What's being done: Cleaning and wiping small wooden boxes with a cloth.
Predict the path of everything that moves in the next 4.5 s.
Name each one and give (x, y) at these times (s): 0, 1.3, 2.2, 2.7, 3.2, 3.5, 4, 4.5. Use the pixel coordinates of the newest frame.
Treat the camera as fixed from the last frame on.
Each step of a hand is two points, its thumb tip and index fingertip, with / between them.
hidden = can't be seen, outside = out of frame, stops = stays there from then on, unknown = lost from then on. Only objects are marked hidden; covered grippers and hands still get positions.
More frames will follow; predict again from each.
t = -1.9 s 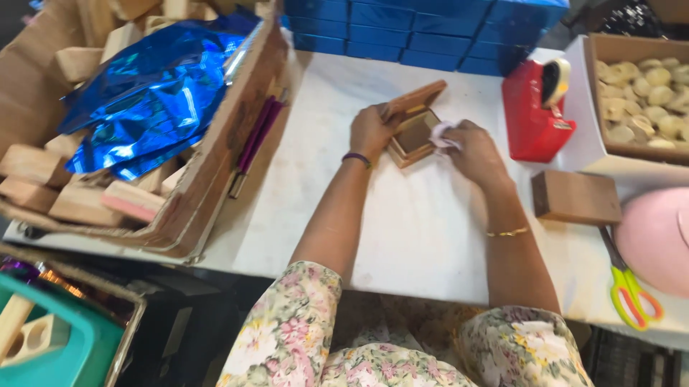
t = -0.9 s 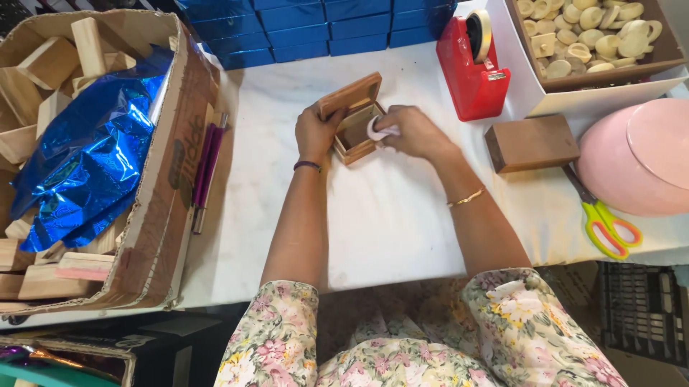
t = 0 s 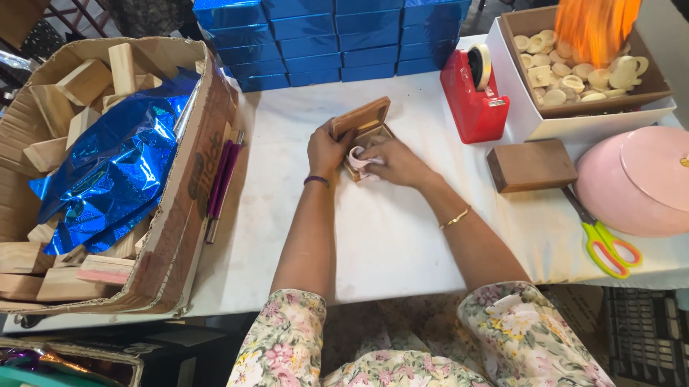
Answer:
pale pink wiping cloth: (363, 160) (387, 130) (331, 168) (334, 166) (332, 165) (334, 166) (338, 169) (342, 167)
orange and silver foil piece: (595, 27) (561, 305) (536, 288) (339, 333) outside (13, 381) (18, 376) (32, 367)
left hand: (355, 130)/(348, 118) outside/(578, 342) (547, 340)/(556, 329) (174, 289)/(172, 285) (78, 354)/(77, 356) (124, 359)/(120, 363) (142, 366)/(121, 363) (110, 361)/(98, 365)
right hand: (368, 172)/(360, 161) (384, 136)/(385, 127) (339, 175)/(331, 178) (342, 173)/(333, 173) (339, 173)/(332, 174) (342, 175)/(333, 176) (348, 177)/(336, 174) (352, 174)/(342, 170)

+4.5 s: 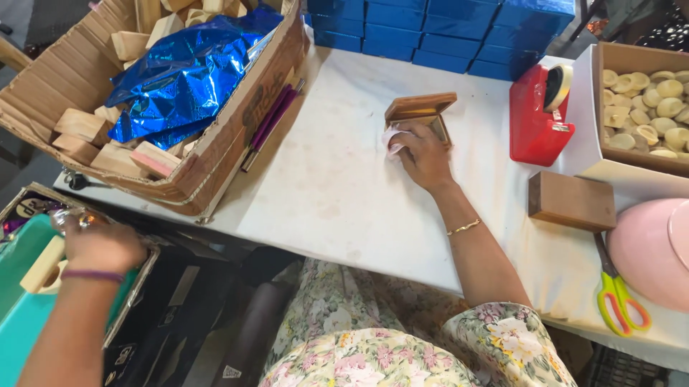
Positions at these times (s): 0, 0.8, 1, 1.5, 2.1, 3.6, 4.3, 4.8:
small wooden box with hinged lid: (421, 119) (420, 114) (428, 113) (425, 112) (428, 112) (425, 109) (428, 99) (430, 105)
pale pink wiping cloth: (395, 141) (419, 126) (429, 117) (429, 120) (414, 130) (413, 123) (433, 115) (415, 130)
left hand: (136, 243)/(124, 243) (402, 111)/(393, 113) (414, 104)/(408, 105) (415, 102)/(418, 105) (413, 103)/(417, 99) (409, 103)/(410, 108) (405, 100)/(405, 94) (410, 102)/(412, 103)
right hand: (402, 151)/(395, 143) (421, 134)/(421, 131) (432, 123)/(429, 117) (427, 121)/(427, 119) (413, 134)/(412, 131) (412, 140)/(410, 136) (408, 128)/(406, 125) (410, 131)/(409, 132)

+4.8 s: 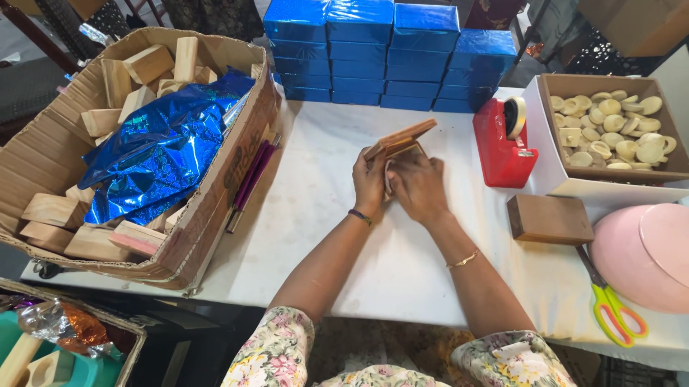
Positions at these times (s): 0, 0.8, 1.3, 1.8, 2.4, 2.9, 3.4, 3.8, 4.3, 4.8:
small wooden box with hinged lid: (401, 148) (399, 153) (404, 157) (407, 156) (424, 172) (409, 161) (424, 167) (418, 160) (417, 169) (420, 174)
pale pink wiping cloth: (391, 175) (399, 169) hidden hidden (441, 168) (467, 156) (436, 138) (419, 144) (426, 146) (416, 151)
left hand: (382, 149)/(384, 149) (384, 150)/(383, 148) (390, 153)/(386, 150) (395, 156)/(387, 143) (388, 153)/(401, 149) (394, 158)/(396, 147) (424, 197)/(417, 146) (416, 190)/(409, 142) (423, 198)/(425, 166) (424, 202)/(428, 173)
right hand: (387, 177)/(385, 177) (400, 176)/(403, 167) (393, 186)/(388, 180) (395, 183)/(392, 184) (436, 169)/(427, 157) (464, 148)/(465, 146) (431, 153)/(438, 128) (421, 156)/(425, 131) (429, 157)/(426, 140) (422, 167)/(419, 150)

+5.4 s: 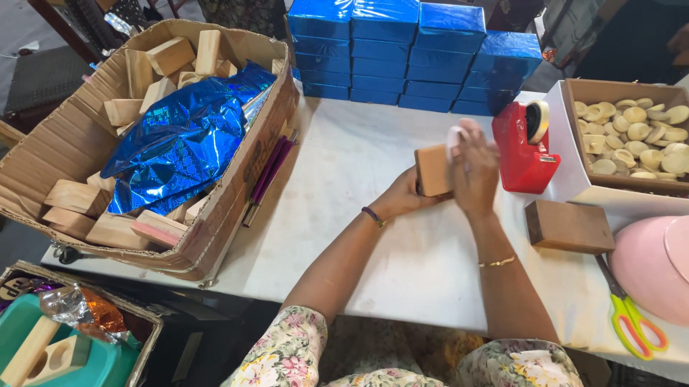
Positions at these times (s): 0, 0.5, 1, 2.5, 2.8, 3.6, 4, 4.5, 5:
small wooden box with hinged lid: (441, 170) (439, 163) (460, 183) (411, 150) (416, 154) (413, 150) (411, 152) (409, 157) (403, 157)
pale pink wiping cloth: (455, 141) (423, 157) (493, 145) (404, 174) (460, 159) (419, 171) (409, 171) (401, 168) (403, 157)
left hand: (439, 201)/(445, 166) (435, 196)/(440, 167) (445, 224)/(448, 204) (422, 181)/(419, 156) (420, 186)/(421, 165) (416, 182)/(422, 164) (419, 185)/(421, 162) (372, 139)/(402, 143) (370, 141)/(402, 140)
right hand: (456, 147)/(456, 132) (430, 169)/(424, 153) (496, 137)/(494, 136) (408, 186)/(401, 175) (448, 165)/(449, 157) (417, 178)/(417, 173) (413, 178)/(407, 174) (393, 193)/(388, 181) (402, 180)/(403, 156)

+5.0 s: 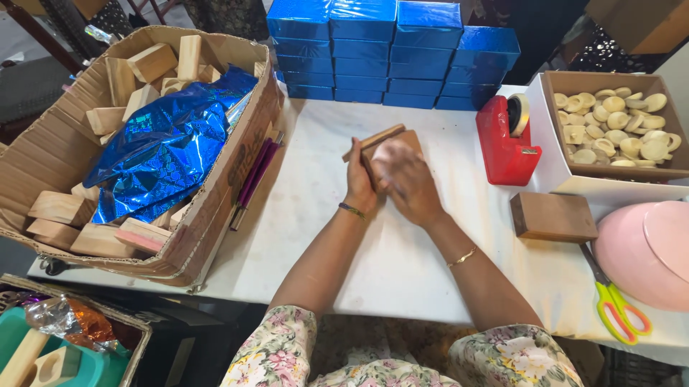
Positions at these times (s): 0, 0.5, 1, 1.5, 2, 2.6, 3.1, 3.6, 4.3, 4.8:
small wooden box with hinged lid: (388, 154) (395, 163) (404, 174) (403, 174) (402, 174) (404, 174) (403, 175) (393, 150) (371, 147) (377, 150)
pale pink wiping cloth: (385, 154) (408, 161) (418, 164) (418, 163) (413, 166) (427, 155) (424, 159) (382, 156) (414, 149) (408, 163)
left hand: (354, 138)/(385, 137) (374, 143)/(404, 146) (388, 152)/(419, 152) (386, 150)/(419, 154) (389, 149)/(418, 157) (383, 145)/(413, 150) (381, 147)/(416, 149) (346, 143)/(383, 140) (328, 135)/(354, 125) (381, 154)/(405, 149)
right hand: (386, 177)/(385, 152) (399, 174)/(400, 151) (411, 167)/(414, 158) (415, 170)/(416, 159) (407, 170)/(413, 158) (422, 161)/(424, 149) (419, 166)/(418, 156) (376, 186)/(371, 164) (403, 153)/(410, 142) (408, 159)/(410, 135)

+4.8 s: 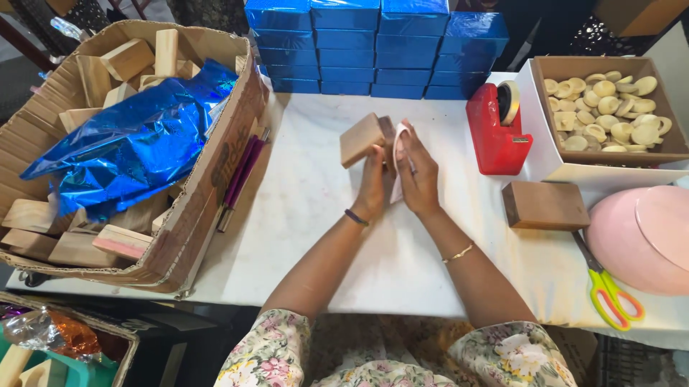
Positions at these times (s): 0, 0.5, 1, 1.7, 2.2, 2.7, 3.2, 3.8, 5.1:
small wooden box with hinged lid: (369, 144) (353, 137) (366, 138) (354, 142) (371, 144) (372, 146) (369, 142) (377, 151) (386, 164)
pale pink wiping cloth: (401, 157) (388, 157) (389, 145) (378, 159) (397, 149) (400, 155) (396, 153) (392, 164) (414, 163)
left hand: (373, 148)/(397, 142) (360, 137)/(388, 133) (375, 145)/(393, 140) (341, 137)/(374, 124) (376, 149)/(392, 151) (383, 156)/(394, 138) (381, 152)/(391, 140) (379, 138)/(396, 156) (366, 136)/(388, 149)
right hand: (400, 153)/(402, 128) (384, 160)/(387, 142) (390, 161)/(389, 136) (379, 165)/(387, 137) (397, 157)/(407, 125) (393, 160)/(403, 128) (388, 163)/(399, 130) (401, 152)/(398, 137) (408, 152)/(412, 143)

